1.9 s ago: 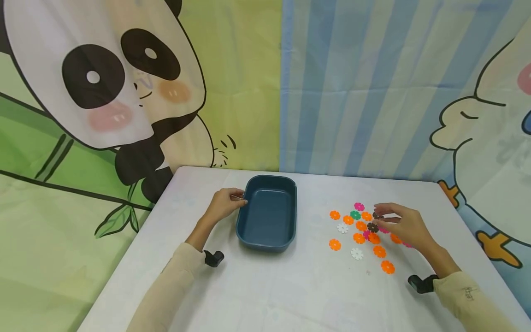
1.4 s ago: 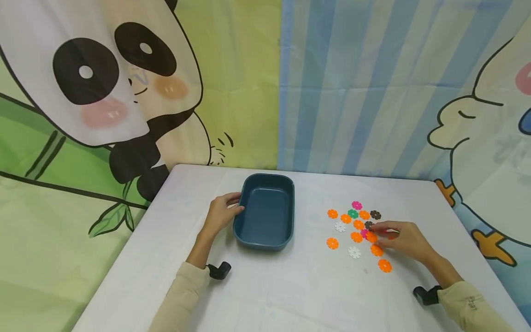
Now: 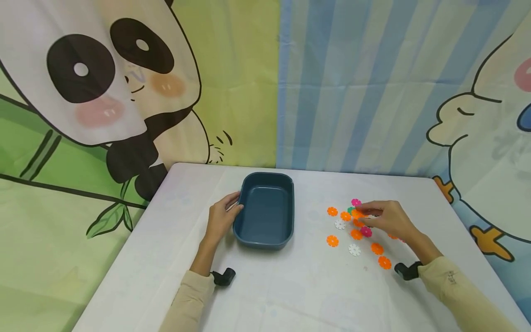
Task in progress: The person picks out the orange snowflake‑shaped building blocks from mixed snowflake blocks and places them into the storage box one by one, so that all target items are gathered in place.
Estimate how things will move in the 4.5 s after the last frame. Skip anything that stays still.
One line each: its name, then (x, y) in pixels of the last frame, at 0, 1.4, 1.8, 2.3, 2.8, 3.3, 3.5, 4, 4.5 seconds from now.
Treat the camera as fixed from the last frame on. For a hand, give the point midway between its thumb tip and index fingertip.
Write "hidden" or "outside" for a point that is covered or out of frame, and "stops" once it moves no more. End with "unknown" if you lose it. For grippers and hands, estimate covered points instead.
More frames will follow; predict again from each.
orange snowflake block: (358, 214) (250, 180) (253, 188) (254, 192) stops
right hand: (357, 216) (249, 180) (251, 188) (252, 191) (252, 192) (248, 184) (255, 173) (314, 183) (328, 208)

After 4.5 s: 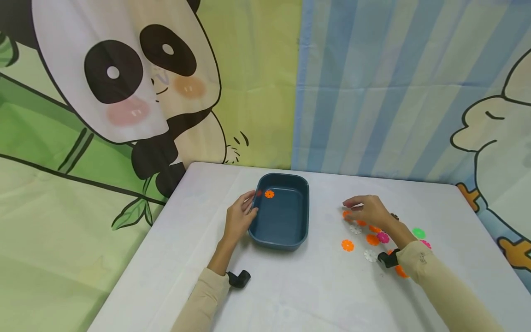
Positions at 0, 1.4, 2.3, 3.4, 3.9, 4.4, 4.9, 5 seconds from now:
orange snowflake block: (347, 215) (343, 208) (279, 170) (265, 194) (267, 203) stops
right hand: (343, 212) (341, 210) (277, 171) (263, 195) (263, 203) (263, 203) (261, 196) (261, 191)

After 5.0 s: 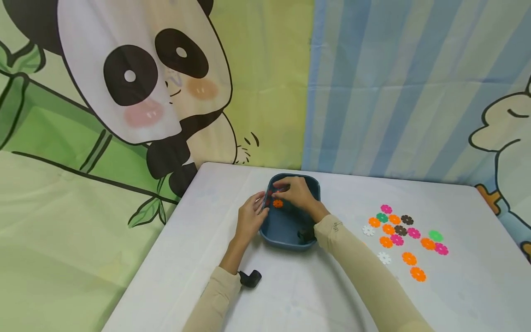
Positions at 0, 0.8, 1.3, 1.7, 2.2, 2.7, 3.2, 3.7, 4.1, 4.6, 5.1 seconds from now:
orange snowflake block: hidden hidden (395, 219) (395, 219) (395, 219) (395, 218) (396, 219) (393, 222) (393, 221) (394, 221) (388, 211)
right hand: (271, 191) (335, 176) (384, 202) (390, 217) (391, 219) (391, 217) (392, 218) (394, 222) (391, 224) (391, 222) (384, 213)

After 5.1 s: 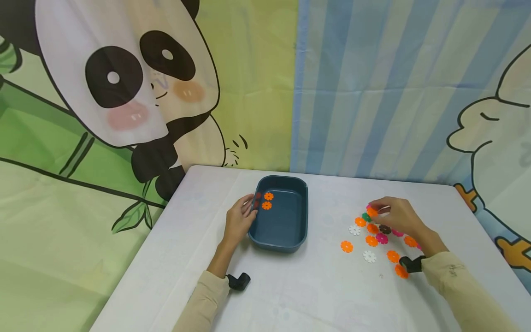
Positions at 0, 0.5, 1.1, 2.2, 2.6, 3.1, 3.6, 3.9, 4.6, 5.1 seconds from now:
orange snowflake block: (373, 210) (332, 193) (280, 193) (260, 193) (262, 208) (262, 213) stops
right hand: (369, 213) (330, 195) (278, 194) (258, 194) (260, 210) (260, 213) (259, 211) (260, 195) (337, 199) (355, 221)

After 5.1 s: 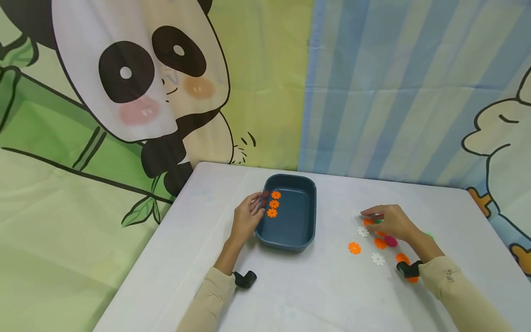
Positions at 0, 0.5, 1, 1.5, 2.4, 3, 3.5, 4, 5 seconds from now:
orange snowflake block: (368, 222) (369, 223) (369, 223) (369, 223) (367, 224) (369, 223) (367, 221) (345, 209) (276, 218)
right hand: (364, 222) (367, 225) (367, 224) (368, 225) (364, 227) (364, 227) (367, 220) (345, 205) (276, 213)

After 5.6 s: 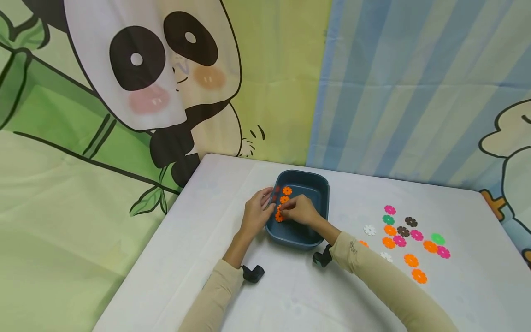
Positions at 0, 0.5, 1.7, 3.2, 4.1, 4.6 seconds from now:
orange snowflake block: (364, 243) (364, 243) hidden (363, 245) (362, 246) (331, 222)
right hand: (279, 213) (281, 217) (302, 202) (360, 248) (359, 249) (329, 224)

